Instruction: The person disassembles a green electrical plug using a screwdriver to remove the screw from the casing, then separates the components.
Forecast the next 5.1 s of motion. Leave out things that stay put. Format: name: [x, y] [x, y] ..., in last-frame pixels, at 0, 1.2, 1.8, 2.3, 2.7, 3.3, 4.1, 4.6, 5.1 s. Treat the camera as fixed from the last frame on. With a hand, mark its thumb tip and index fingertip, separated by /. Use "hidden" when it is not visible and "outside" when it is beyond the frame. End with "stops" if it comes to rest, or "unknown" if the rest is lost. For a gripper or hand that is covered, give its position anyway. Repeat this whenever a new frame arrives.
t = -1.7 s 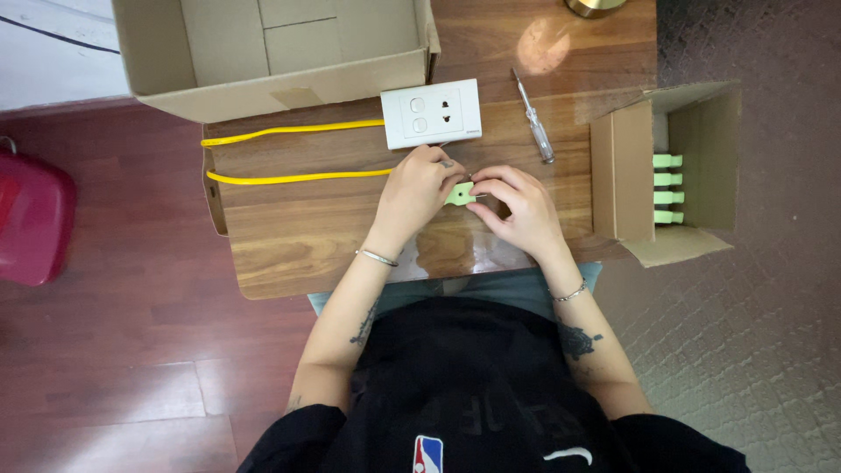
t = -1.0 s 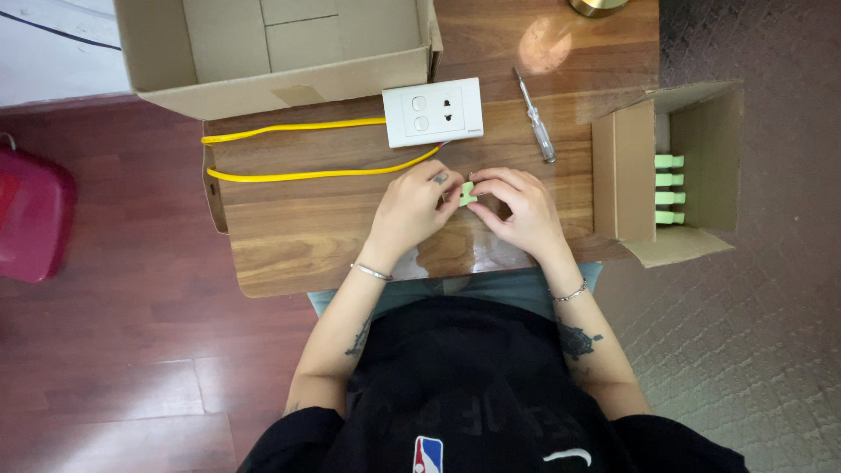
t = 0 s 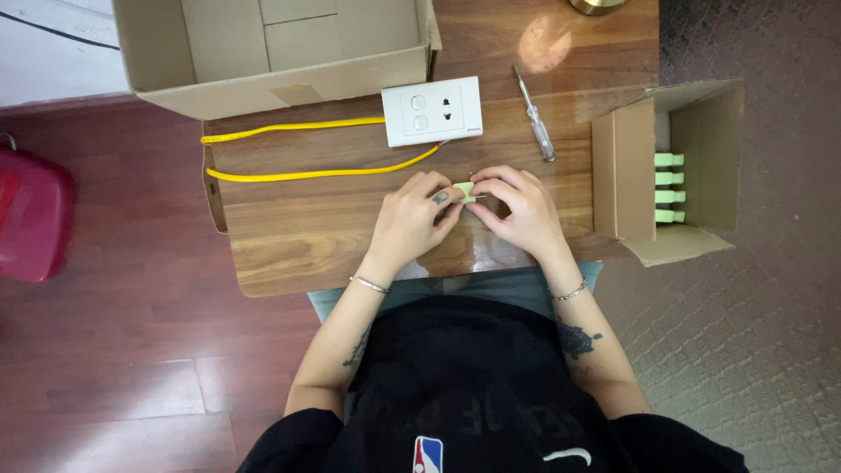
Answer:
green two-pin plug: [464, 192] [464, 198] [452, 169] stops
clear-handled screwdriver: [535, 117] [535, 117] [535, 117] [535, 117] [535, 117] [535, 117] [534, 127] [506, 193] [494, 191]
left hand: [457, 208]/[457, 200] [450, 205]/[458, 196] [452, 184]/[450, 170] [452, 186]/[449, 172] [453, 189]/[451, 172] [455, 191]/[453, 176] [450, 183]/[449, 172] stops
right hand: [470, 203]/[471, 195] [470, 205]/[474, 187] [474, 177]/[471, 172] [476, 172]/[465, 172] [461, 178]/[460, 179] [459, 176]/[466, 171] [539, 143]/[548, 138] [518, 203]/[518, 196] [508, 204]/[505, 195]

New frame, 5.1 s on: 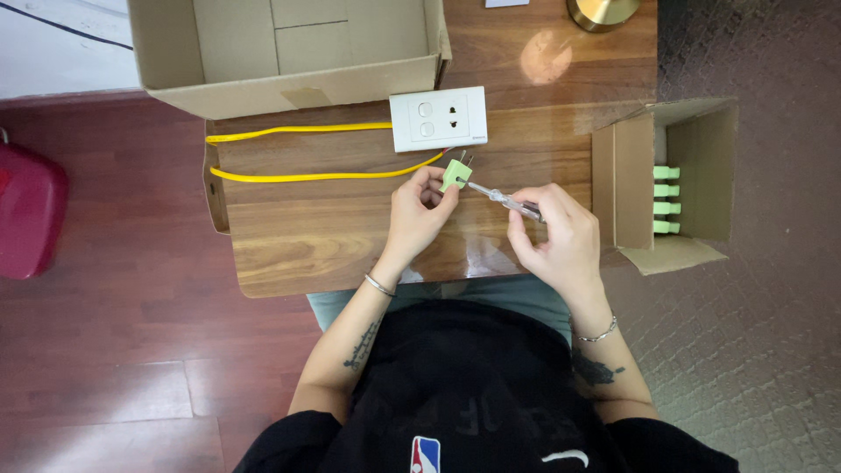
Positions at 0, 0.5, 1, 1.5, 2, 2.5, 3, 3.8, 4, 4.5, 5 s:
clear-handled screwdriver: [501, 198] [497, 196] [497, 190] [497, 183] [497, 183] [492, 185] [492, 179] stops
right hand: [514, 211]/[512, 202] [505, 205]/[509, 189] [502, 203]/[510, 197] [501, 198]/[505, 179] [498, 192]/[501, 174] [490, 196]/[496, 180] [499, 185]/[503, 174] [489, 186]/[499, 174] [497, 193]/[497, 173] [490, 189]/[497, 184] [490, 193]/[494, 192]

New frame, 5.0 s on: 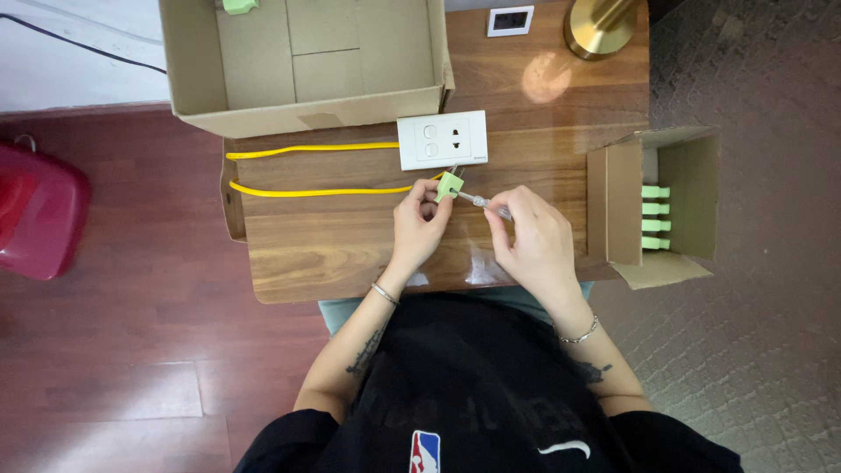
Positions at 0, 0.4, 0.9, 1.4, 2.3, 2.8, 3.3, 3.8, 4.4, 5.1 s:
green two-pin plug: [449, 185] [450, 188] [452, 187] [452, 189] [453, 183] [455, 190] [602, 183] hidden hidden hidden
clear-handled screwdriver: [484, 202] [482, 204] [485, 201] [478, 210] [526, 185] [524, 167] stops
left hand: [447, 198]/[444, 190] [446, 199]/[447, 190] [448, 201]/[448, 190] [448, 202]/[449, 191] [447, 196]/[450, 187] [454, 200]/[454, 190] [597, 196]/[597, 180] [670, 191]/[677, 194] [641, 188]/[643, 191] [381, 6]/[378, 11]
right hand: [489, 210]/[492, 209] [476, 208]/[498, 211] [487, 208]/[495, 207] [476, 212]/[489, 215] [534, 188]/[538, 190] [524, 184]/[536, 188] [535, 179]/[547, 180] [551, 174]/[554, 187] [553, 160]/[556, 176] [544, 164]/[546, 179]

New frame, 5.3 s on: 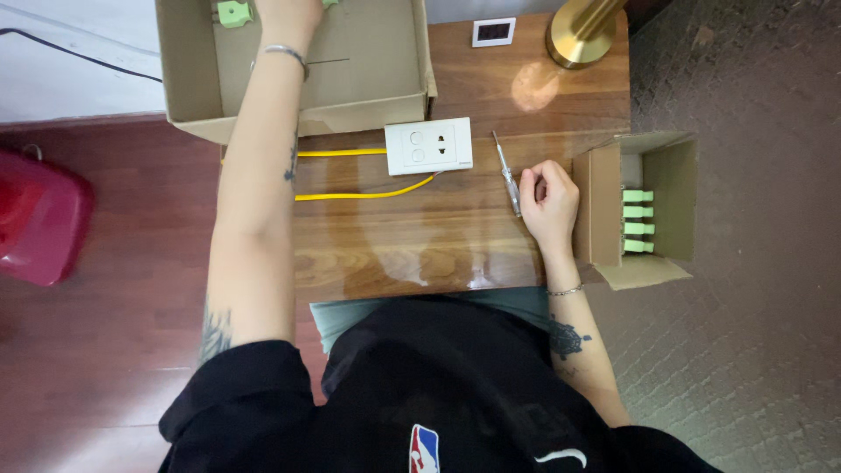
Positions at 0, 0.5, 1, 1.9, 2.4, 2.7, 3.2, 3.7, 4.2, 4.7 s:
clear-handled screwdriver: [507, 173] [507, 173] [507, 173] [507, 173] [507, 173] [507, 173] [507, 173] [507, 170] [511, 184] [471, 192]
green two-pin plug: hidden hidden [410, 91] [452, 205] stops
left hand: [368, 14]/[363, 16] [373, 15]/[362, 16] [419, 111]/[418, 82] [468, 225]/[450, 196] [479, 434]/[482, 406] [492, 432]/[487, 408] [503, 354]/[482, 348] [453, 219]/[442, 194] [452, 213]/[441, 196] [450, 213]/[440, 196]
right hand: [528, 171]/[530, 183] [530, 171]/[531, 184] [529, 171]/[532, 188] [524, 172]/[527, 184] [525, 173]/[527, 183] [524, 173]/[527, 182] [521, 177]/[522, 174] [505, 188]/[521, 188] [504, 185]/[519, 185] [455, 192]/[468, 186]

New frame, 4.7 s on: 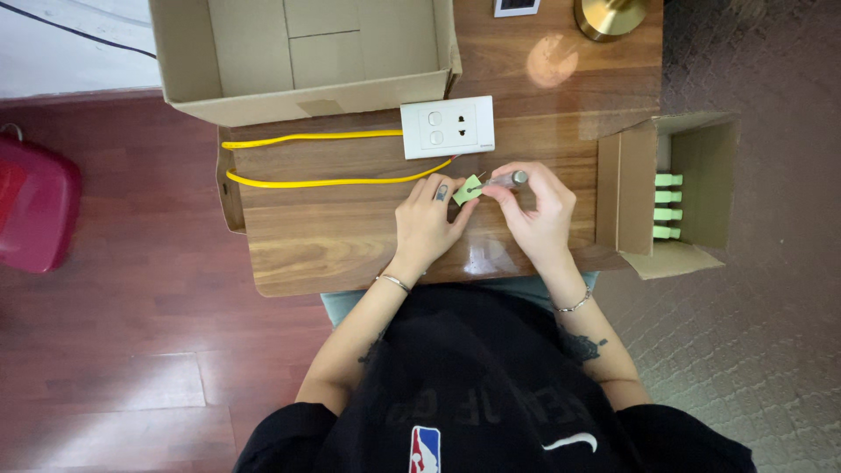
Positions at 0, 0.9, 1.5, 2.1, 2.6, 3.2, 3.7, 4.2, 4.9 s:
clear-handled screwdriver: [501, 183] [478, 194] [486, 195] [485, 195] [481, 186] [484, 186] [483, 193] [478, 188] [480, 185]
right hand: [483, 182]/[497, 176] [469, 194]/[467, 192] [470, 209]/[482, 180] [464, 208]/[480, 185] [487, 192]/[467, 163] [486, 189]/[467, 178] [466, 204]/[478, 183] [478, 197]/[463, 165] [488, 186]/[462, 168]

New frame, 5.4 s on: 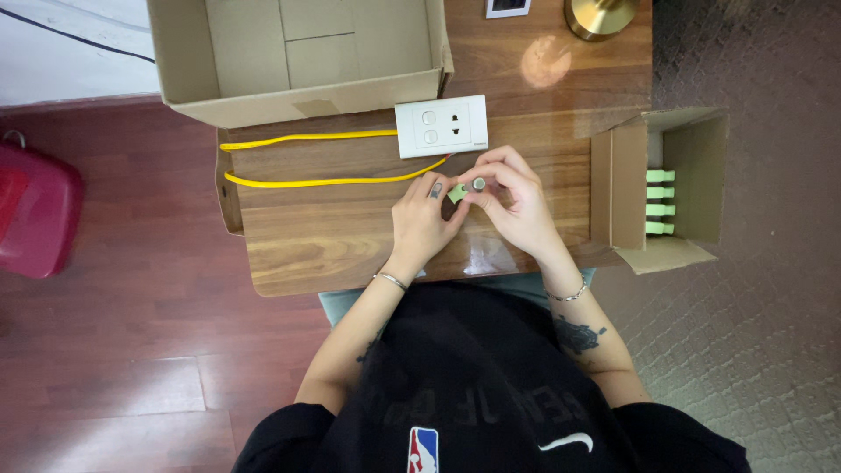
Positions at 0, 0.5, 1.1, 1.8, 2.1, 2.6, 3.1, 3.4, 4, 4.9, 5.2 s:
clear-handled screwdriver: [474, 185] [492, 183] [551, 140] [540, 134] stops
green two-pin plug: [459, 192] [463, 189] [466, 191] [466, 191] [466, 191] [466, 191] [466, 191] [465, 191] [464, 209] stops
green plug cover: hidden hidden hidden hidden hidden hidden hidden hidden hidden [469, 205] [483, 177]
left hand: [465, 200]/[456, 186] [469, 200]/[457, 183] [573, 469]/[578, 463] [624, 470]/outside [639, 470]/[691, 465] [571, 324]/[553, 307] [473, 206]/[457, 182] [468, 204]/[458, 183] [461, 224]/[460, 199] stops
right hand: [461, 195]/[460, 178] [485, 185]/[485, 169] [553, 155]/[555, 154] [539, 162]/[535, 153] [540, 163]/[536, 149] [541, 163]/[534, 149] [537, 162]/[532, 153] [528, 170]/[514, 164] [476, 215]/[478, 196] [475, 219]/[475, 196] [489, 191]/[495, 168]

